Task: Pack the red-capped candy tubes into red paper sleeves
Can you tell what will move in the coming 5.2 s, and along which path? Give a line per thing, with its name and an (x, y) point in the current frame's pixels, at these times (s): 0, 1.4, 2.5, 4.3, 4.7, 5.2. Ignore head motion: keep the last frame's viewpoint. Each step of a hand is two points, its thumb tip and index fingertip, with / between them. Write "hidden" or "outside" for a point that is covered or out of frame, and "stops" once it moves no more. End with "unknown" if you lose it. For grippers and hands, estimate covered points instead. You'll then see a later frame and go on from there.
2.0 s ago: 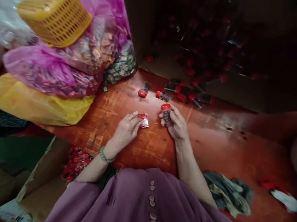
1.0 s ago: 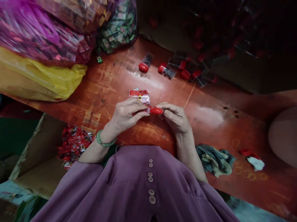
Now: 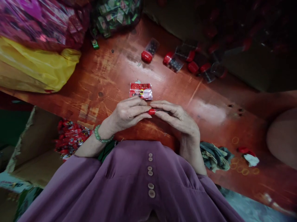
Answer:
red printed sleeve: (148, 112) (136, 97) (138, 93) hidden hidden hidden
left hand: (152, 117)/(152, 111) (147, 101)/(145, 101) (148, 101)/(149, 97) (69, 142)/(60, 131) (143, 100)/(150, 91) (144, 99)/(149, 96)
right hand: (155, 114)/(147, 107) (155, 111)/(154, 108) (154, 111)/(153, 105) (145, 100)/(142, 95) (148, 99)/(142, 98) (151, 54)/(139, 50)

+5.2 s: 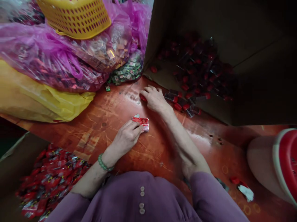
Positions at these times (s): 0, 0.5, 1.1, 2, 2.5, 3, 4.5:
red-capped candy tube: (144, 96) (159, 109) (164, 138) (157, 141) (157, 149) (153, 144) (144, 135)
red printed sleeve: (141, 123) (141, 122) (146, 131) (149, 143) (148, 144) (148, 144) (134, 126)
left hand: (143, 130)/(147, 128) (140, 126)/(142, 129) (145, 133)/(146, 134) (148, 143)/(149, 143) (147, 144)/(148, 143) (147, 146)/(150, 141) (139, 134)/(138, 130)
right hand: (148, 97)/(140, 94) (154, 114)/(153, 104) (161, 145)/(159, 131) (160, 144)/(152, 138) (160, 155)/(148, 139) (154, 150)/(147, 139) (143, 141)/(142, 129)

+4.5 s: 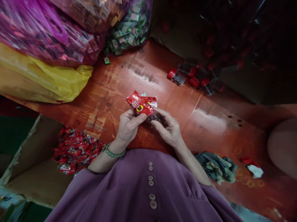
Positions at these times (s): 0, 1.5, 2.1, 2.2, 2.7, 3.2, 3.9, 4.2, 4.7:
red-capped candy tube: (152, 117) (153, 115) (149, 116) (149, 114) (132, 123) hidden hidden hidden hidden
red-capped candy tube: (176, 77) (176, 77) (176, 77) (176, 77) (176, 77) (176, 77) (175, 77) (173, 79) (175, 95)
red printed sleeve: (140, 105) (141, 101) (143, 109) (145, 110) (129, 120) hidden hidden hidden hidden
left hand: (147, 115)/(145, 111) (148, 108)/(147, 106) (147, 112)/(148, 111) (147, 113)/(149, 113) (133, 124)/(135, 123) (97, 138)/(94, 123) (148, 106)/(150, 108) (151, 108)/(152, 105) (146, 104)/(149, 106)
right hand: (151, 123)/(150, 109) (149, 122)/(150, 106) (151, 121)/(151, 112) (151, 121)/(152, 113) (144, 130)/(145, 122) (154, 108)/(148, 106) (172, 82)/(173, 76) (170, 82)/(173, 75) (167, 98)/(171, 86)

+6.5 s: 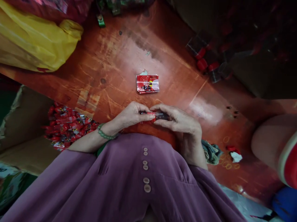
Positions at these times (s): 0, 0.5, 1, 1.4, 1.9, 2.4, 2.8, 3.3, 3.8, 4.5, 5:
red-capped candy tube: (158, 115) (158, 102) (153, 102) (152, 99) (110, 121) hidden hidden hidden hidden hidden hidden
red-capped candy tube: (204, 39) (204, 39) (204, 39) (204, 39) (204, 39) (204, 39) (204, 39) (200, 51) (203, 68) (173, 98) (168, 106)
red printed sleeve: (147, 115) (144, 98) (141, 94) (145, 94) (104, 119) hidden hidden hidden hidden hidden hidden
red printed sleeve: (148, 84) (148, 84) (148, 84) (148, 84) (148, 84) (146, 83) (153, 81) (152, 78) (153, 78) (153, 97) (151, 105)
left hand: (157, 118)/(154, 119) (152, 109)/(149, 107) (150, 102)/(149, 100) (151, 101)/(151, 104) (113, 124)/(110, 130) (96, 115)/(96, 105) (147, 88)/(156, 84) (156, 90)/(156, 86) (155, 86)/(156, 88) (158, 98)/(157, 97) (157, 110)/(156, 108)
right hand: (155, 122)/(149, 113) (153, 107)/(152, 97) (153, 107)/(151, 97) (151, 107)/(154, 100) (140, 113)/(146, 105) (156, 90)/(149, 88) (158, 88)/(157, 87) (186, 50)/(188, 44) (195, 66)/(198, 64) (177, 100)/(179, 96) (171, 107)/(170, 103)

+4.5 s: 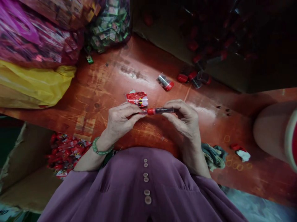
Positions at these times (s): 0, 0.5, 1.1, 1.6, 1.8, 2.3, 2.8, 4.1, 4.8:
red-capped candy tube: (159, 111) (157, 118) (152, 118) (149, 117) (150, 112) (140, 105) (143, 104) (87, 136) (108, 129)
red printed sleeve: (142, 113) (142, 120) (139, 121) (137, 120) (133, 111) (125, 93) (130, 97) (80, 136) (99, 130)
left hand: (146, 114)/(145, 113) (148, 124)/(147, 121) (149, 125)/(151, 122) (147, 122)/(147, 121) (140, 112)/(139, 101) (136, 102)/(137, 102) (139, 105)/(140, 105) (90, 140)/(89, 140) (105, 127)/(111, 129)
right hand: (162, 113)/(162, 109) (158, 120)/(157, 116) (151, 120)/(151, 118) (148, 120)/(150, 117) (152, 112)/(154, 108) (144, 107)/(142, 101) (143, 109)/(143, 100) (137, 116)/(139, 112) (113, 138)/(103, 131)

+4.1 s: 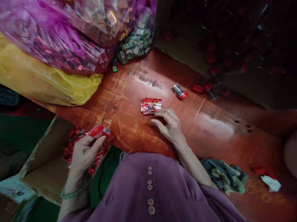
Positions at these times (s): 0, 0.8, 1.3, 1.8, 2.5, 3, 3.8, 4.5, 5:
red-capped candy tube: (104, 134) (123, 131) (121, 131) hidden hidden hidden hidden hidden hidden
red-capped candy tube: (180, 92) (180, 92) (180, 92) (180, 92) (178, 90) (186, 94) (175, 119) (170, 122) (166, 123)
red printed sleeve: (100, 133) (121, 128) (119, 129) hidden hidden hidden hidden hidden hidden
red printed sleeve: (152, 105) (152, 105) (152, 105) (151, 104) (152, 105) (151, 104) (155, 114) (158, 121) (158, 121)
left hand: (106, 138)/(105, 138) (123, 128)/(126, 130) (121, 131)/(124, 134) unknown
right hand: (151, 121)/(152, 117) (128, 139)/(121, 131) (128, 141)/(123, 132) (155, 113)/(152, 107) (174, 96)/(173, 91) (178, 94)/(183, 90) (181, 117)/(179, 114) (171, 117)/(173, 120) (165, 116)/(168, 120)

